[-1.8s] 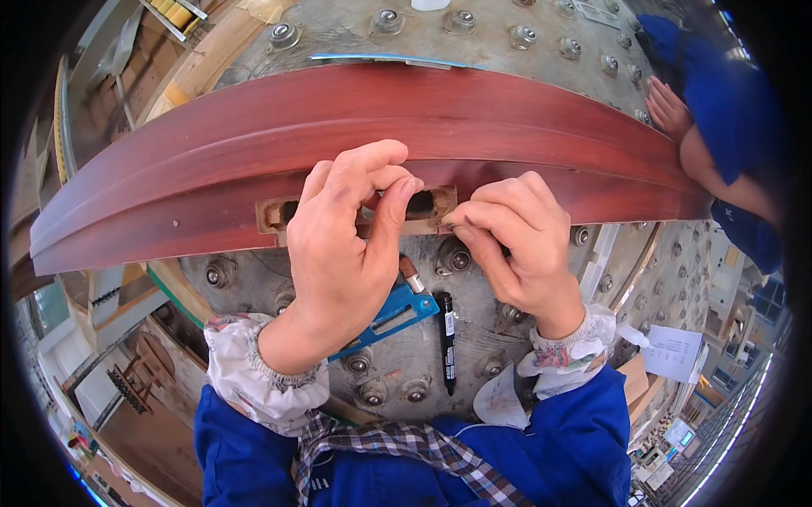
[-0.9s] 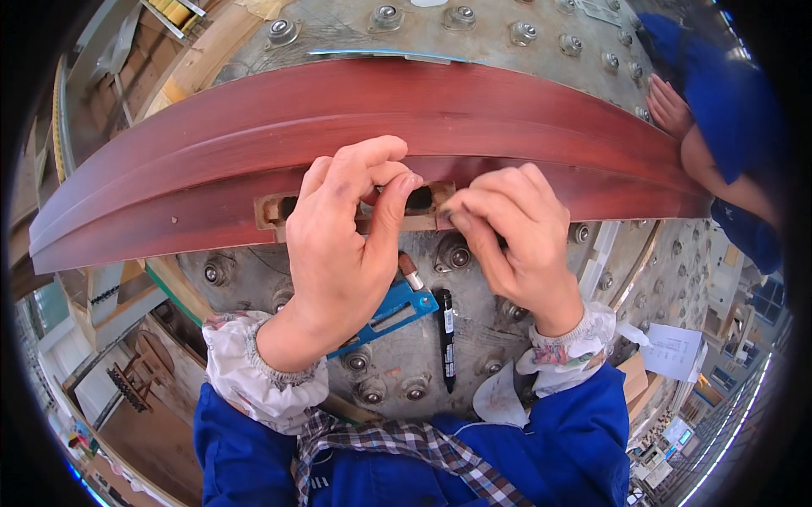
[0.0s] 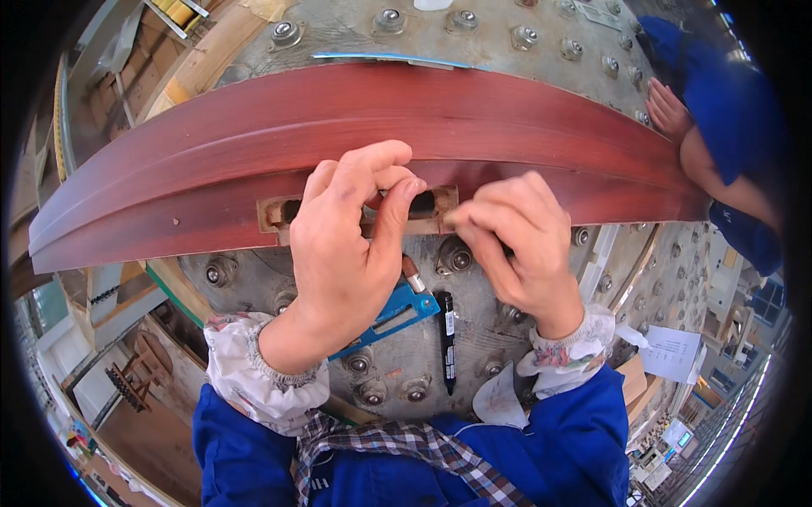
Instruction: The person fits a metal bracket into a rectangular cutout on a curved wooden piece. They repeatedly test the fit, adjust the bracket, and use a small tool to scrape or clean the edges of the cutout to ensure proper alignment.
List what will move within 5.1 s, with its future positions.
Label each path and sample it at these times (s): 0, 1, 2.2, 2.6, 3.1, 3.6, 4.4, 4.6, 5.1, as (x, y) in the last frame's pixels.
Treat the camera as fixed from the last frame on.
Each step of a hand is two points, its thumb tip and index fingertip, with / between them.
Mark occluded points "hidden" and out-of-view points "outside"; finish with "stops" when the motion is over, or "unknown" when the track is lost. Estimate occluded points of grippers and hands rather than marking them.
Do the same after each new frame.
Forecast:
small wrapped knife blade: (490, 234) (499, 226) (488, 239) (488, 240) (527, 216) (520, 220) (521, 218) (515, 217) (512, 215)
left hand: (400, 179)/(392, 144) (386, 237)/(423, 216) (383, 229)/(426, 215) (369, 224)/(409, 207) (414, 272)/(429, 245) (391, 278)/(411, 260) (401, 285)/(406, 270) (390, 290)/(397, 269) (393, 288)/(391, 278)
right hand: (462, 227)/(463, 213) (476, 219)/(482, 209) (476, 230)/(465, 216) (478, 234)/(466, 222) (511, 208)/(514, 195) (507, 213)/(513, 198) (505, 214)/(507, 198) (503, 213)/(503, 199) (499, 216)/(498, 200)

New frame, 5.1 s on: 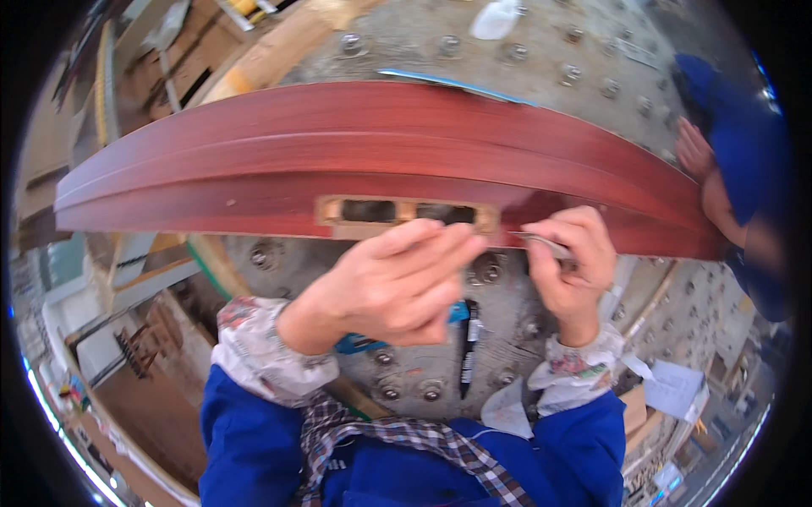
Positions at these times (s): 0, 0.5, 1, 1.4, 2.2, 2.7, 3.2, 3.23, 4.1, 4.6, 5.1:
small wrapped knife blade: (543, 242) (516, 252) (519, 260) (516, 254) (501, 275) hidden hidden hidden (548, 233) (539, 235) (520, 268)
left hand: (432, 294)/(431, 285) (417, 282)/(411, 276) (411, 275)/(409, 280) (412, 275)/(411, 281) (412, 273)/(411, 281) (411, 273)/(410, 281) (412, 273)/(411, 280) (412, 273)/(410, 281) (454, 286)/(435, 295) (464, 272)/(457, 283) (451, 228)/(453, 231)
right hand: (532, 241)/(534, 227) (502, 252)/(499, 234) (505, 255)/(502, 238) (505, 261)/(501, 241) (508, 271)/(499, 247) (506, 269)/(499, 246) (507, 271)/(499, 245) (508, 268)/(500, 243) (540, 228)/(545, 216) (533, 227)/(536, 221) (519, 261)/(516, 249)

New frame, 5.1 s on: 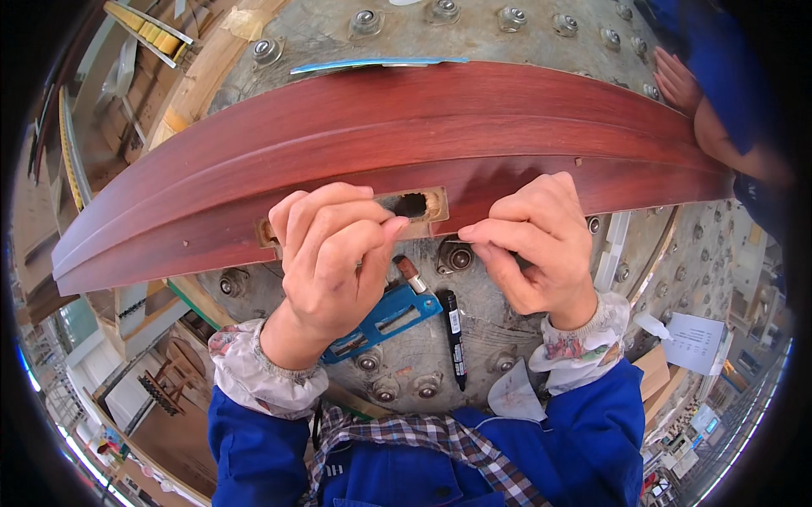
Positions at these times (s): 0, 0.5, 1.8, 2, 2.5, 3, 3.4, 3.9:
small wrapped knife blade: (488, 247) (483, 246) hidden hidden hidden (527, 269) stops
brown touch-up wax stick: (411, 275) (411, 275) (411, 275) (411, 275) (411, 275) (411, 275) (411, 275) (421, 260)
left hand: (397, 220)/(390, 225) (392, 218)/(394, 216) (421, 254)/(432, 244) (419, 258)/(435, 252) (396, 250)/(424, 234) (396, 256)/(431, 241) (376, 260)/(382, 243) (394, 142)/(402, 130)
right hand: (485, 240)/(474, 229) (473, 240)/(461, 230) (489, 269)/(471, 262) (500, 260)/(490, 252) (531, 278)/(530, 260) (518, 372)/(525, 362) (461, 358)/(472, 349) (419, 268)/(432, 259)

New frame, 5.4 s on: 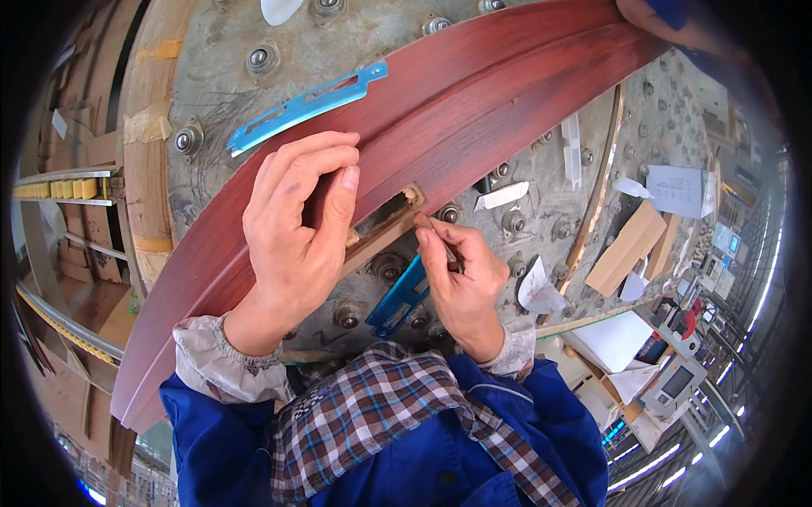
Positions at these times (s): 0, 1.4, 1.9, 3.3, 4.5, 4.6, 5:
brown touch-up wax stick: (447, 250) (450, 252) (449, 252) (451, 253) (471, 235) stops
right hand: (417, 235)/(434, 229) (421, 238)/(437, 231) (419, 237)/(436, 231) (418, 235)/(436, 232) (431, 253)/(413, 211) (416, 264)/(392, 219) (456, 248)/(438, 208)

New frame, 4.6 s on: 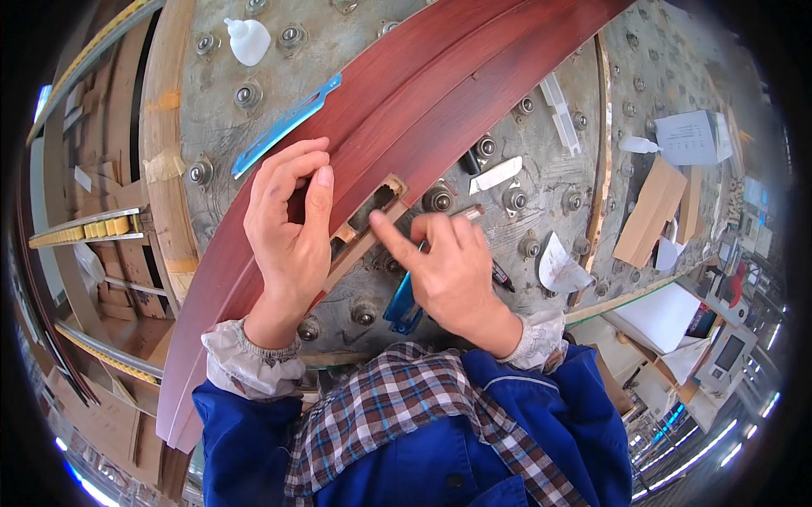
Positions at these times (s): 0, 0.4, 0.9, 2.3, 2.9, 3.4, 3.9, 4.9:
light blue metal strike plate: (287, 125) (287, 125) (287, 125) (287, 125) (365, 225) (358, 232) stops
left hand: (323, 169)/(325, 156) (326, 171)/(328, 158) (328, 169)/(330, 156) (274, 252)/(263, 240) (342, 291)/(303, 280) (342, 279)/(318, 272) (340, 279)/(333, 273) (351, 278)/(341, 258)
right hand: (419, 252)/(384, 211) (459, 233)/(425, 194) (430, 258)/(432, 193) (343, 92)/(369, 39) (413, 165)/(423, 145) (405, 183)/(416, 174) (405, 238)/(391, 203) (385, 270)/(369, 241)

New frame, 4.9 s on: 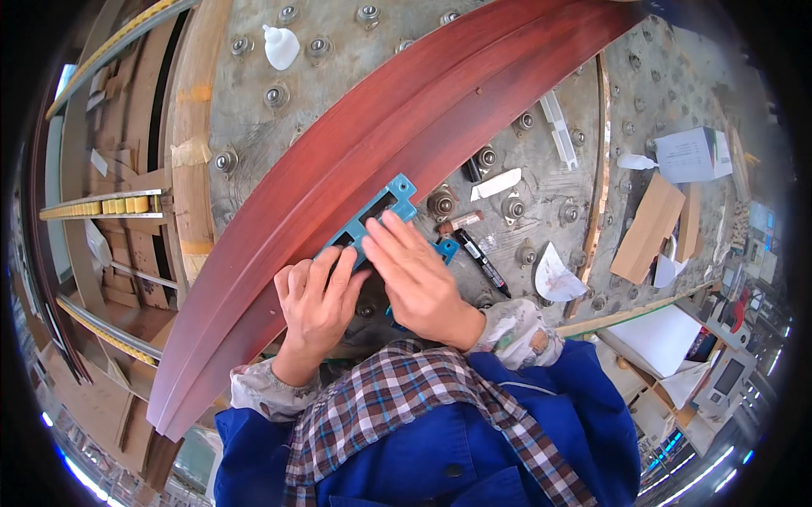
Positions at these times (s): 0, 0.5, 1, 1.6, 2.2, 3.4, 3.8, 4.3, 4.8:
left hand: (358, 273)/(350, 250) (345, 275)/(348, 263) (347, 276)/(351, 263) (352, 279)/(352, 262) (352, 278)/(353, 264) (358, 277)/(357, 264) (357, 274)/(356, 261) (308, 287)/(280, 271) (349, 276)/(303, 238)
right hand: (391, 265)/(377, 235) (397, 225)/(398, 252) (394, 222)/(402, 255) (395, 219)/(406, 252) (394, 220)/(402, 251) (398, 207)/(393, 206) (398, 202)/(393, 209) (388, 220)/(387, 223) (357, 246)/(359, 234)

